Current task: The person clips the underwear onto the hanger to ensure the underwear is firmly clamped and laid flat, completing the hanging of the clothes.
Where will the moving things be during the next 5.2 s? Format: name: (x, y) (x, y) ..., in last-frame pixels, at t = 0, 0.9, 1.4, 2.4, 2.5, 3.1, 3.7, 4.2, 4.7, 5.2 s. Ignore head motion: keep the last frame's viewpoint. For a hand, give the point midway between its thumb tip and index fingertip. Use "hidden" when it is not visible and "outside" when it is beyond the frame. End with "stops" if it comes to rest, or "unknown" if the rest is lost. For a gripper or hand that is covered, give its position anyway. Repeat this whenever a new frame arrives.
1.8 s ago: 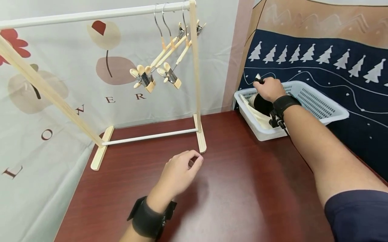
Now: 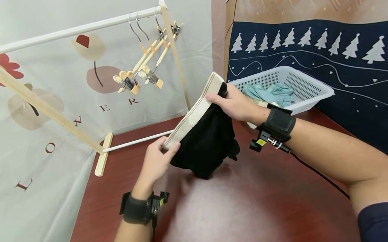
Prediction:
black underwear with cream waistband: (203, 134) (189, 123) (186, 115) (197, 151) (197, 150) (199, 152) stops
wooden clip hanger: (145, 55) (145, 55) (145, 55) (145, 55) (145, 55) (145, 55) (147, 54) (146, 52) (131, 42) (119, 32)
left hand: (178, 146) (147, 116) (153, 123) (187, 179) (186, 182) (153, 121) (141, 64) (142, 64) (128, 54) (113, 45)
right hand: (206, 97) (226, 96) (221, 100) (227, 163) (228, 165) (230, 166) (229, 165) (231, 166) stops

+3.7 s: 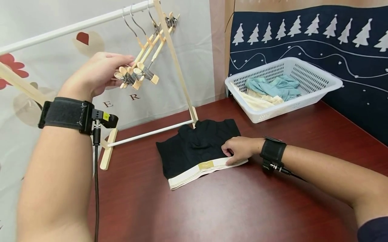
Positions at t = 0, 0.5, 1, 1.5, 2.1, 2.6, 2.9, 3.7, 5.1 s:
wooden clip hanger: (143, 50) (141, 48) (124, 38) (112, 28) (89, 63) (129, 131) (159, 149) (218, 180) (217, 188)
left hand: (136, 60) (137, 61) (121, 51) (104, 42) (84, 91) (118, 156) (146, 173) (197, 196) (245, 157)
right hand: (231, 162) (232, 163) (233, 164) (232, 166) (232, 163) (232, 163) (230, 159) (253, 161) (257, 173)

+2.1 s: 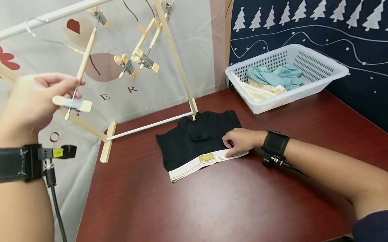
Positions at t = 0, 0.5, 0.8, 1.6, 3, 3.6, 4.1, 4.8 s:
black underwear with cream waistband: (200, 141) (200, 141) (200, 141) (200, 141) (196, 134) stops
wooden clip hanger: (86, 55) (129, 122) (160, 140) (217, 170) (216, 178) stops
left hand: (82, 84) (120, 147) (147, 163) (196, 185) (244, 148) (244, 143) stops
right hand: (231, 154) (231, 153) (229, 150) (251, 152) (255, 164) (254, 163) (252, 163) (250, 161)

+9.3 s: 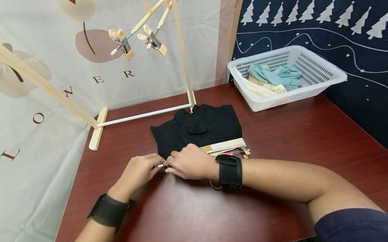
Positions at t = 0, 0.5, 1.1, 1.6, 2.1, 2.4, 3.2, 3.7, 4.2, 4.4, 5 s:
black underwear with cream waistband: (198, 132) (197, 132) (197, 131) (197, 134) (199, 134) (198, 135) (114, 125) (59, 70) (62, 86) (62, 86) (68, 94)
wooden clip hanger: (213, 155) (213, 154) (210, 157) (208, 160) (210, 160) (205, 159) (86, 98) (11, 33) (27, 45) (27, 45) (33, 35)
left hand: (165, 167) (164, 166) (165, 169) (176, 167) (183, 169) (177, 166) (60, 123) outside outside outside (70, 73)
right hand: (172, 168) (172, 166) (176, 168) (189, 82) (182, 58) stops

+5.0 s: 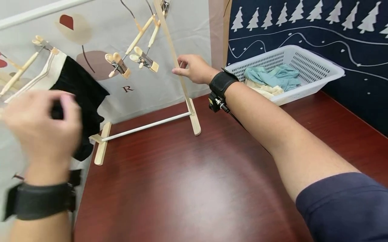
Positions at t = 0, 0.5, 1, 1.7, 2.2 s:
cream underwear: (264, 89) (264, 89) (264, 89) (244, 94) (253, 75)
left hand: (63, 93) (208, 151) (206, 162) (204, 164) (205, 166)
right hand: (175, 69) (174, 72) (226, 64) (257, 93) (262, 49)

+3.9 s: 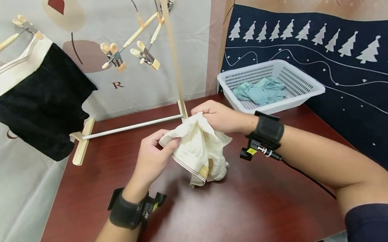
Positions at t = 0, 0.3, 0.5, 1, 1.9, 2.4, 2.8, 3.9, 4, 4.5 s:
cream underwear: (199, 149) (197, 154) (196, 160) (187, 145) (179, 114) (187, 135) (191, 155) stops
left hand: (180, 138) (177, 136) (177, 124) (164, 116) (118, 89) (149, 147) (161, 188) unknown
right hand: (199, 123) (202, 123) (199, 145) (204, 164) (211, 91) (225, 131) (241, 163) (230, 169) (229, 169) (225, 166)

